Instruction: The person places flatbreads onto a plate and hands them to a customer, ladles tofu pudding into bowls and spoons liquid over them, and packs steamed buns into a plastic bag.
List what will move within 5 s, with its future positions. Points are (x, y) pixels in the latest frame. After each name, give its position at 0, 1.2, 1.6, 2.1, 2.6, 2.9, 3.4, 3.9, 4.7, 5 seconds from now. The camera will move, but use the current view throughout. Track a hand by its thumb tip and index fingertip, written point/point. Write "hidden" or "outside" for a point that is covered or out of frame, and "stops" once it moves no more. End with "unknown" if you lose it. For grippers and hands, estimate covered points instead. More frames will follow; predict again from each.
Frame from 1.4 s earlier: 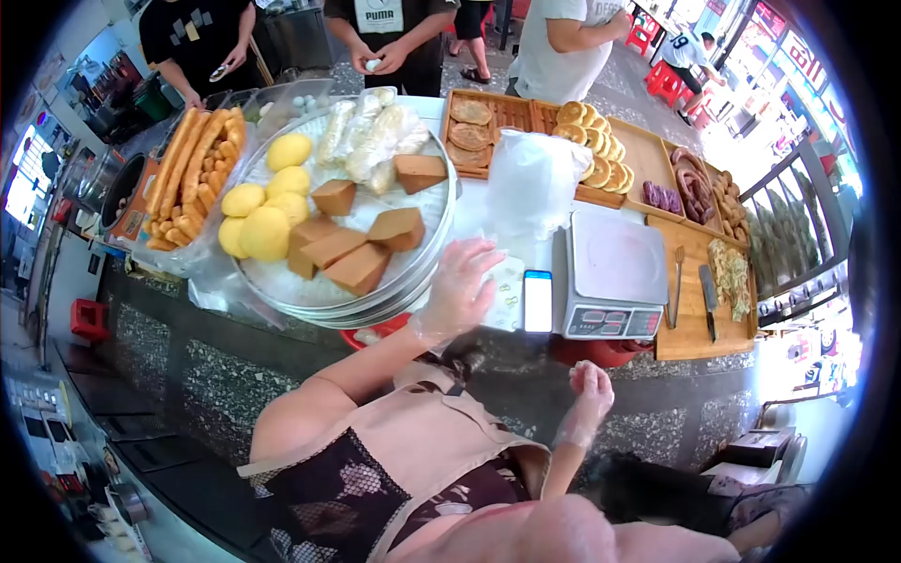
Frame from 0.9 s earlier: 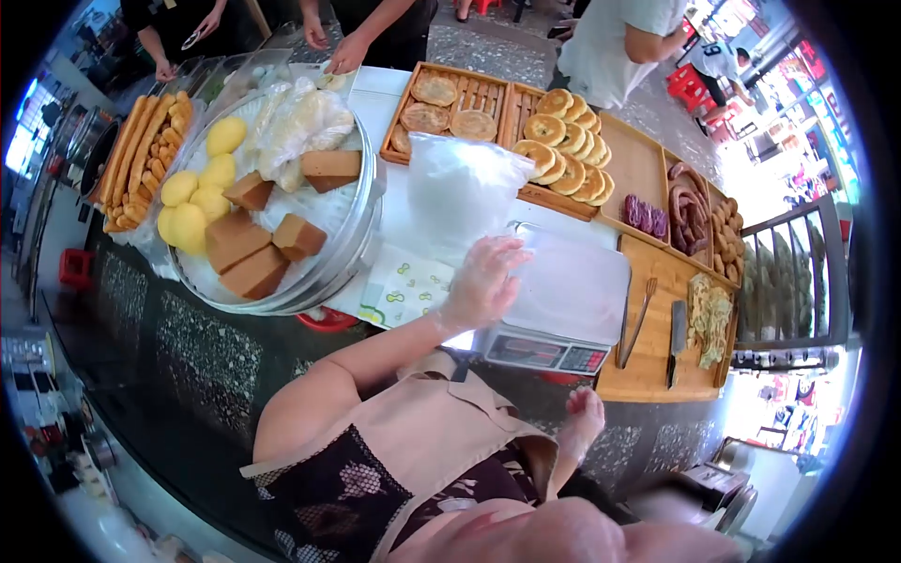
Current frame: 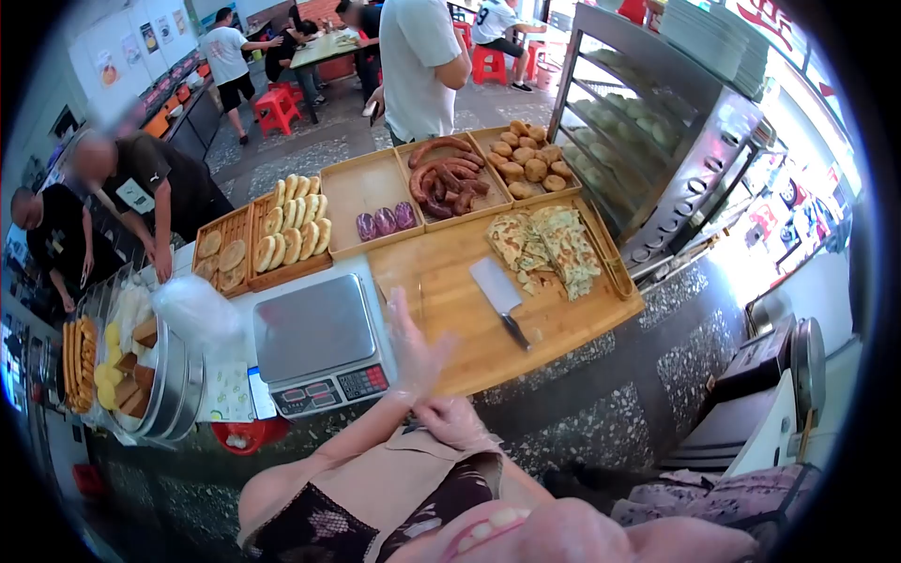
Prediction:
orange plate: hidden hidden hidden hidden hidden hidden (787, 134) (764, 179) (734, 179) (742, 173)
left hand: (455, 337)/(405, 295) (476, 276)/(489, 279) (725, 250)/(725, 247) (764, 218)/(765, 206) (793, 154)/(795, 148) (778, 136)/(776, 129) (795, 147)/(795, 144) (768, 178)/(769, 176) (729, 165)/(727, 165) (717, 157)/(715, 158)
right hand: (416, 410)/(418, 411) (520, 350)/(518, 346) (753, 328)/(750, 327) (761, 306)/(760, 306) (777, 268)/(776, 269) (783, 250)/(782, 252) (766, 199)/(764, 199) (760, 173)/(756, 179) (738, 172)/(735, 174) (749, 168)/(745, 170)

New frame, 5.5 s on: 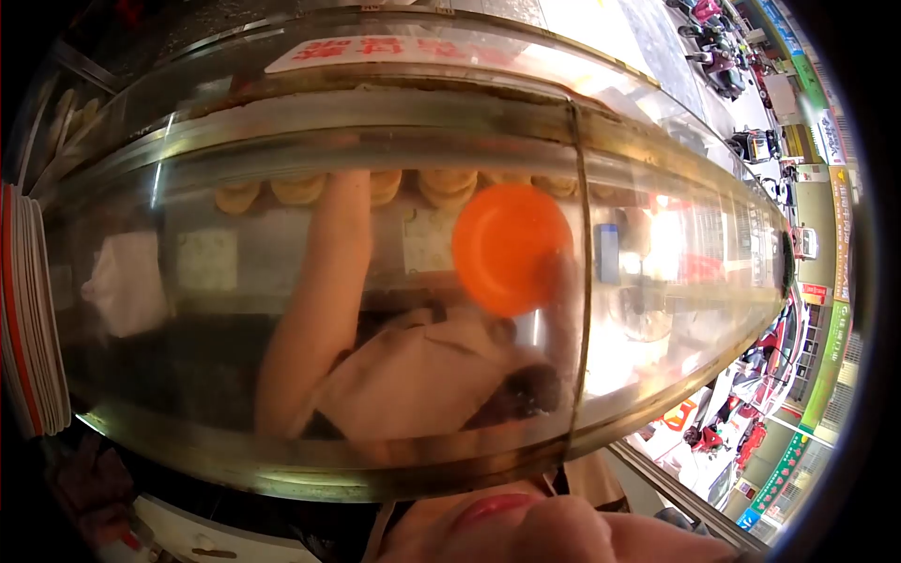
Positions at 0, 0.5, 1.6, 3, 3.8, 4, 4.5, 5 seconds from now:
orange plate: (511, 249) (495, 241) (490, 243) (543, 275) (572, 306) (557, 265) (497, 249) (398, 340)
round golden flatbread: hidden hidden hidden (539, 263) (552, 247) (555, 242) (506, 241) (366, 342)
round golden flatbread: hidden hidden hidden hidden hidden (497, 105) (491, 252) (409, 335)
left hand: (352, 152)/(351, 150) (361, 157)/(358, 155) (352, 120)/(344, 115) (461, 116)/(456, 105) (460, 135)/(458, 122) (474, 165)/(474, 151) (493, 283)/(498, 264) (323, 335)/(338, 312)
right hand: (563, 248)/(551, 240) (553, 242)/(540, 233) (533, 216)/(516, 214) (583, 292)/(573, 287) (614, 302)/(600, 297) (600, 277)/(588, 271) (532, 255)/(529, 235) (437, 307)/(434, 297)

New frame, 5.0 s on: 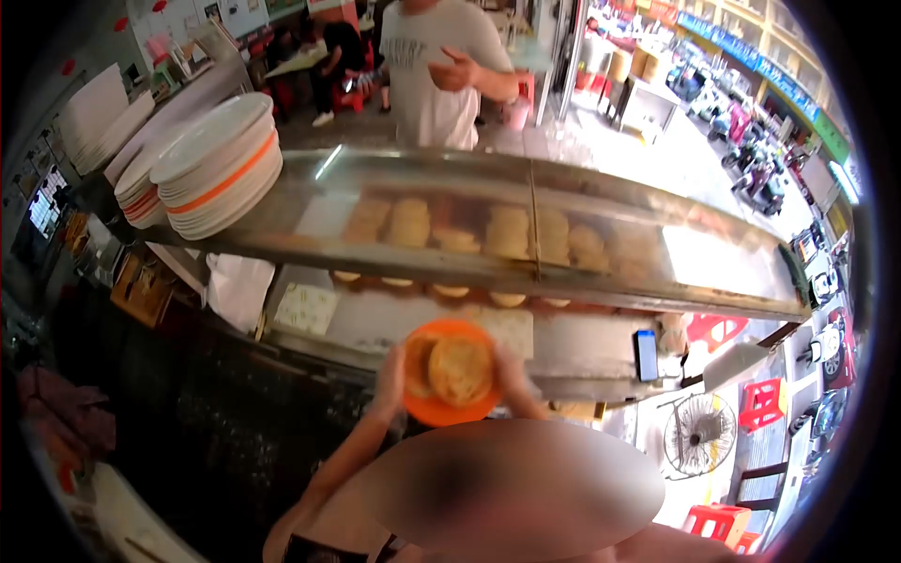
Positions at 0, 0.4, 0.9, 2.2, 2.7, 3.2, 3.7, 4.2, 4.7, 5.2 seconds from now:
orange plate: (450, 373) (402, 391) (350, 394) (299, 294) (331, 189) (344, 167) (359, 132) (376, 81) (382, 66) (382, 66)
round golden flatbread: (425, 369) (374, 394) (320, 411) (256, 318) (298, 195) (299, 170) (328, 134) (344, 82) (382, 58) hidden
round golden flatbread: (460, 370) (414, 385) (356, 378) (294, 235) (350, 130) (357, 120) (379, 91) (388, 54) (415, 45) hidden
left hand: (395, 345)/(410, 341) (341, 379)/(359, 372) (275, 403)/(295, 397) (195, 320)/(216, 293) (233, 212)/(250, 196) (241, 184)/(260, 172) (272, 147)/(290, 143) (304, 82)/(328, 86) (354, 43)/(344, 51) (102, 419)/(91, 414)
right hand: (486, 349)/(486, 349) (432, 347)/(426, 353) (389, 299)/(366, 320) (433, 310)/(419, 334) (442, 305)/(432, 326) (447, 315)/(433, 335) (447, 323)/(433, 342) (455, 327)/(447, 341) (467, 319)/(458, 328) (271, 354)/(275, 367)

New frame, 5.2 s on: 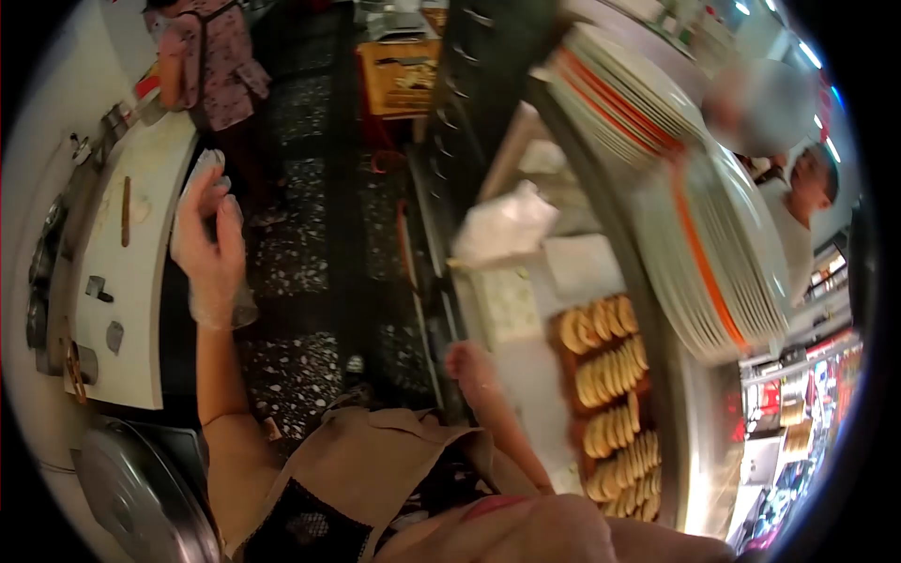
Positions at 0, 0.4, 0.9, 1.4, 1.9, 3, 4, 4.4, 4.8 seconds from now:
left hand: (226, 201)/(215, 173) (329, 139)/(333, 122) (296, 85)/(297, 83) (329, 15)/(332, 13) (309, 31)/(308, 34) (298, 10)/(297, 12) outside outside outside
right hand: (471, 341)/(456, 348) (409, 191)/(404, 195) (335, 32)/(331, 36) (357, 18)/(355, 20) outside outside outside stops

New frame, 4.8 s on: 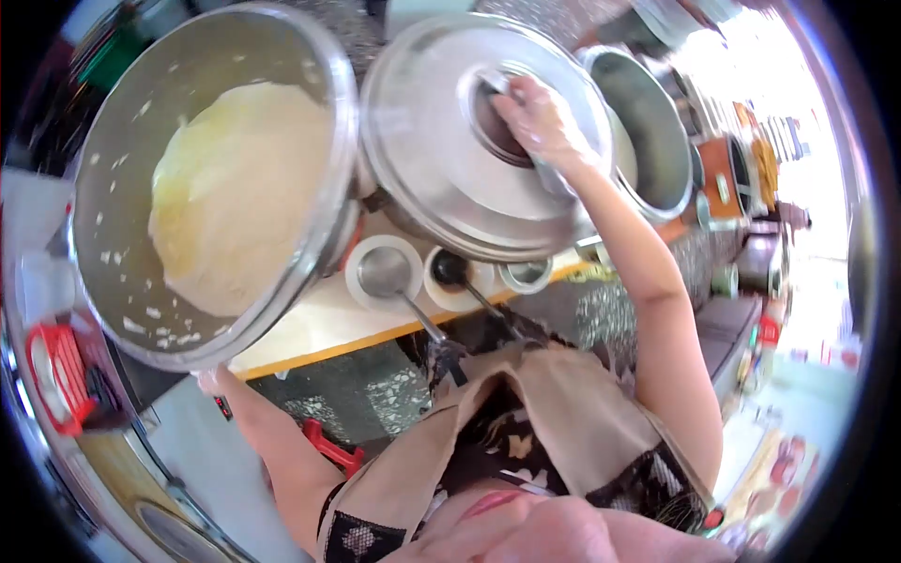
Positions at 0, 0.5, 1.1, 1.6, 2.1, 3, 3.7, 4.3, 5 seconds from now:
large steel pot lid: (487, 137) (505, 128) stops
white bowl: (197, 357) (194, 374) (591, 311) (611, 289) (619, 281) (555, 359) (664, 291) (698, 264) (741, 180)
small metal spoon: hidden hidden (593, 239) (591, 252) (629, 266) hidden (604, 238) stops
long-handled steel ladle: (529, 267) (529, 267) (529, 267) (529, 267) (529, 267) (627, 246) (663, 133) (657, 150) (767, 167)
left hand: (204, 361)/(206, 363) (198, 391)/(200, 393) (576, 333)/(555, 319) (594, 310)/(578, 293) (603, 304)/(586, 283) (545, 389)/(523, 370) (648, 335)/(625, 309) (683, 310)/(659, 278) (736, 197)/(720, 172)
right hand: (498, 100)/(509, 92) (686, 245)/(678, 249) (615, 237)/(611, 237) (618, 242)/(613, 246) (658, 268)/(651, 268) (695, 275)/(699, 267) (708, 184)/(702, 178) (710, 193)/(709, 199) (796, 238)/(788, 238)

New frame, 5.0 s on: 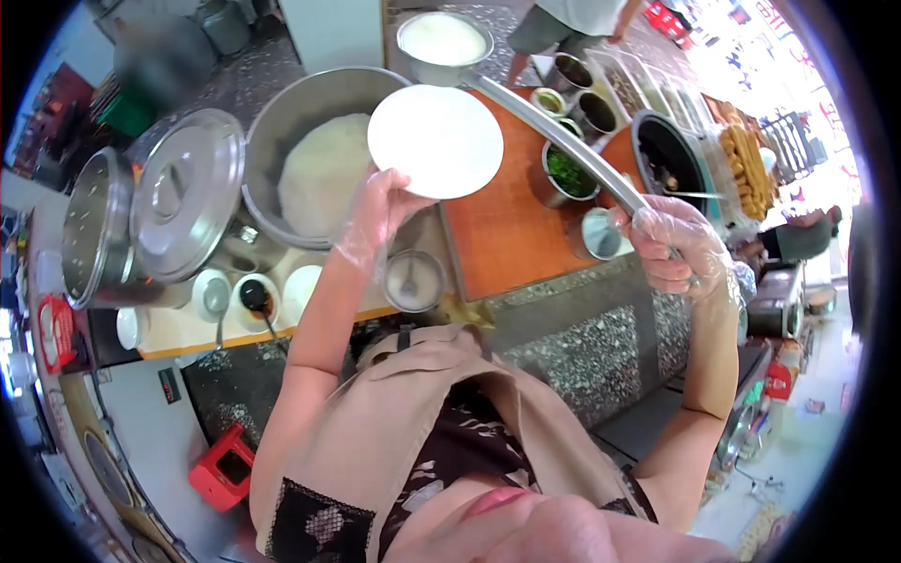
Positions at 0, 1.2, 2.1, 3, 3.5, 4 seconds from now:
white bowl: (435, 142) (485, 111) stops
long-handled steel ladle: (493, 87) (534, 123) (539, 129) (530, 138) stops
left hand: (406, 176)/(416, 149) (489, 131)/(480, 124) (457, 255)/(454, 250) (367, 283)/(368, 276) (362, 294)/(363, 286) (361, 293)/(362, 287)
right hand: (645, 213)/(624, 221) (572, 192)/(568, 196) (563, 201)/(560, 204) (535, 199)/(545, 209) stops

